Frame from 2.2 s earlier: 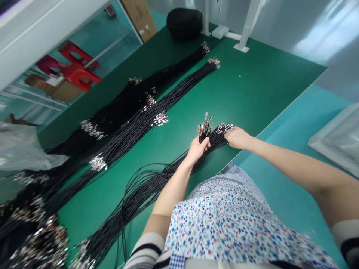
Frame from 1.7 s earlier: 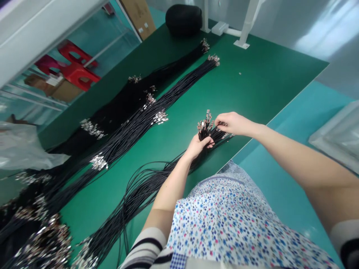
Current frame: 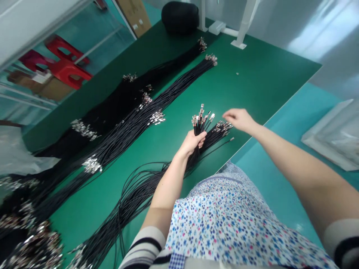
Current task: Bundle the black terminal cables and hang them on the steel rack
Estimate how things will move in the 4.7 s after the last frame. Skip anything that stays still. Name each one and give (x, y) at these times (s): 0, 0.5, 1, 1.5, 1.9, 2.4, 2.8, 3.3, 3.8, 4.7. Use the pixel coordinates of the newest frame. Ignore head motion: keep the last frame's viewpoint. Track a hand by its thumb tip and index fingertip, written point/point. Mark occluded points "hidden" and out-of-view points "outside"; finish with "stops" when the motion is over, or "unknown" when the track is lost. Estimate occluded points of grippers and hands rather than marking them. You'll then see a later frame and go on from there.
bundle of black terminal cables: (150, 184) (152, 181) (151, 182) (152, 179) (152, 180) (153, 179) (152, 181) (154, 179) (155, 177) (154, 180)
left hand: (210, 131)/(203, 135) (211, 133)/(209, 135) (212, 132)/(207, 133) (211, 132)/(210, 131) (209, 133)/(206, 135) (208, 130)/(207, 132) (210, 132)/(206, 133) (209, 130)/(206, 132) (208, 129)/(205, 131) (212, 133)/(210, 133)
right hand: (222, 120)/(219, 122) (222, 132)/(223, 133) (225, 122)/(221, 122) (223, 126)/(225, 128) (217, 120)/(212, 118) (222, 130)/(223, 131) (213, 124)/(211, 124) (222, 139)/(218, 140) (230, 132)/(229, 135) (226, 137)/(224, 135)

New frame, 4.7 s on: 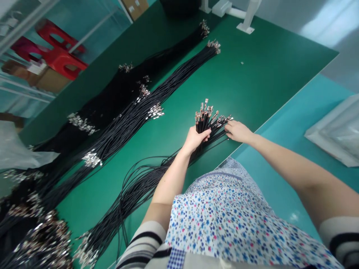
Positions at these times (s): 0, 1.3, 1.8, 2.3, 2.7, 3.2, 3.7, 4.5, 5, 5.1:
bundle of black terminal cables: (151, 179) (146, 184) (143, 189) (145, 184) (146, 185) (145, 189) (143, 190) (145, 185) (147, 181) (147, 182)
left hand: (212, 130)/(210, 130) (212, 130)/(212, 132) (205, 133)/(206, 131) (202, 130)/(204, 129) (202, 130)/(204, 130) (206, 132)/(206, 132) (207, 130)/(205, 126) stops
right hand: (227, 134)/(225, 131) (223, 128)/(223, 129) (218, 127)/(218, 125) (229, 140)/(231, 138) (229, 136)/(229, 136) (227, 127)/(226, 129) (212, 124)/(213, 124) (208, 120)/(210, 119) (228, 135)/(229, 137) (229, 137)/(231, 138)

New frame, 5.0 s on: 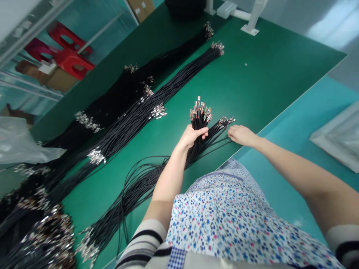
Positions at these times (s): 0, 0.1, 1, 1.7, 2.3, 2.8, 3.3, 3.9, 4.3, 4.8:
bundle of black terminal cables: (149, 179) (149, 179) (145, 189) (148, 178) (146, 186) (142, 190) (144, 180) (144, 182) (141, 188) (143, 185)
left hand: (210, 128)/(206, 131) (209, 128)/(205, 131) (212, 139)/(213, 132) (212, 130)/(207, 130) (216, 136)/(212, 133) (203, 133)/(198, 134) (204, 127)/(202, 126) (206, 128)/(203, 128) (206, 134)/(205, 125) (205, 134)/(204, 127)
right hand: (230, 136)/(231, 138) (231, 138)/(233, 139) (218, 132)/(217, 133) (226, 129)/(228, 130) (225, 134)/(226, 136) (214, 114)/(209, 112) (219, 128)/(219, 129) (220, 128)/(220, 129) (208, 125)/(212, 122) (205, 120)/(207, 118)

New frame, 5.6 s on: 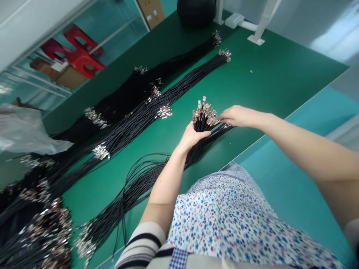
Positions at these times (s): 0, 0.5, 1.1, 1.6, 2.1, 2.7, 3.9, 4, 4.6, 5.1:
left hand: (212, 133)/(210, 121) (213, 135)/(211, 128) (213, 131)/(213, 127) (205, 132)/(203, 131) (212, 130)/(209, 129) (211, 126)/(209, 125) (211, 128)/(209, 127) (211, 128)/(209, 127) (212, 129)/(210, 128) (213, 132)/(213, 124)
right hand: (222, 121)/(220, 125) (215, 113)/(216, 116) (233, 125)/(231, 126) (205, 122)/(203, 121) (225, 128)/(225, 128) (228, 126)/(228, 128) (226, 124)/(226, 125) (225, 125)/(227, 126) (224, 124)/(224, 125) (218, 118)/(220, 121)

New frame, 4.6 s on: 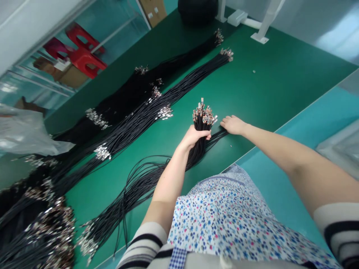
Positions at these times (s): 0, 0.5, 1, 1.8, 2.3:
right hand: (225, 126)/(225, 127) (219, 122)/(220, 125) (232, 126)/(230, 127) (220, 125)/(219, 125) (237, 128)/(237, 126)

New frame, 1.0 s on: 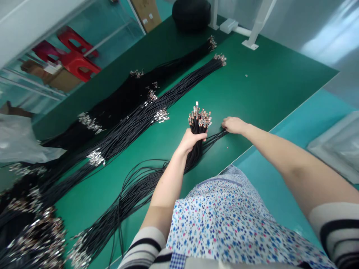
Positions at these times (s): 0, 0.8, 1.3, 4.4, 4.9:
right hand: (227, 128)/(226, 129) (215, 127)/(215, 127) (232, 129)/(232, 128) (167, 223)/(159, 224) unknown

